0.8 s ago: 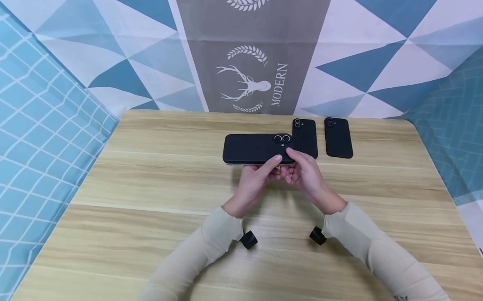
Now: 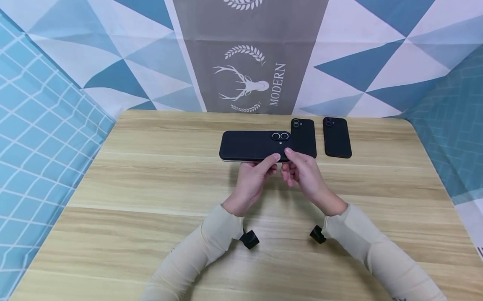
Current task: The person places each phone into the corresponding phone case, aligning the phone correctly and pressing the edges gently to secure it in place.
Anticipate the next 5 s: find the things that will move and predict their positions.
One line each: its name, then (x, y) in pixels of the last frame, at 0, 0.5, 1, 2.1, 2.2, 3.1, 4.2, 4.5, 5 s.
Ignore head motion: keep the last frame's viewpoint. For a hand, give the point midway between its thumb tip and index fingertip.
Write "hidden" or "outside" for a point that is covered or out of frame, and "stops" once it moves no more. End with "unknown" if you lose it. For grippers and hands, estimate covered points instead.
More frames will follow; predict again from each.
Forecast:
phone in black case: (256, 146) (260, 144) (269, 142) (283, 143) (285, 142) (275, 138) (273, 153) (267, 148) (265, 150)
left hand: (273, 155) (271, 153) (242, 149) (255, 154) (256, 155) (257, 165) (256, 158) (252, 154) (250, 154)
right hand: (283, 160) (286, 154) (297, 152) (274, 158) (278, 158) (267, 156) (276, 149) (278, 146) (275, 149)

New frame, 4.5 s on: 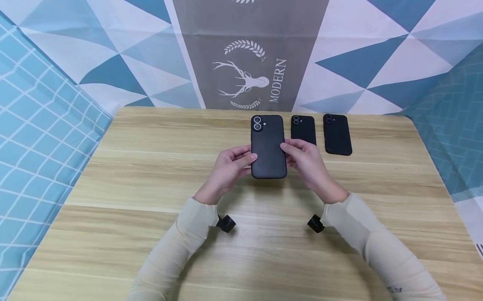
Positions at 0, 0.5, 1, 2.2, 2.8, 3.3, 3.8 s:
phone in black case: (268, 146) (265, 147) (267, 143) (268, 135) stops
left hand: (252, 152) (251, 152) (253, 148) (255, 140) (254, 137) stops
right hand: (279, 144) (275, 147) (276, 143) (276, 135) stops

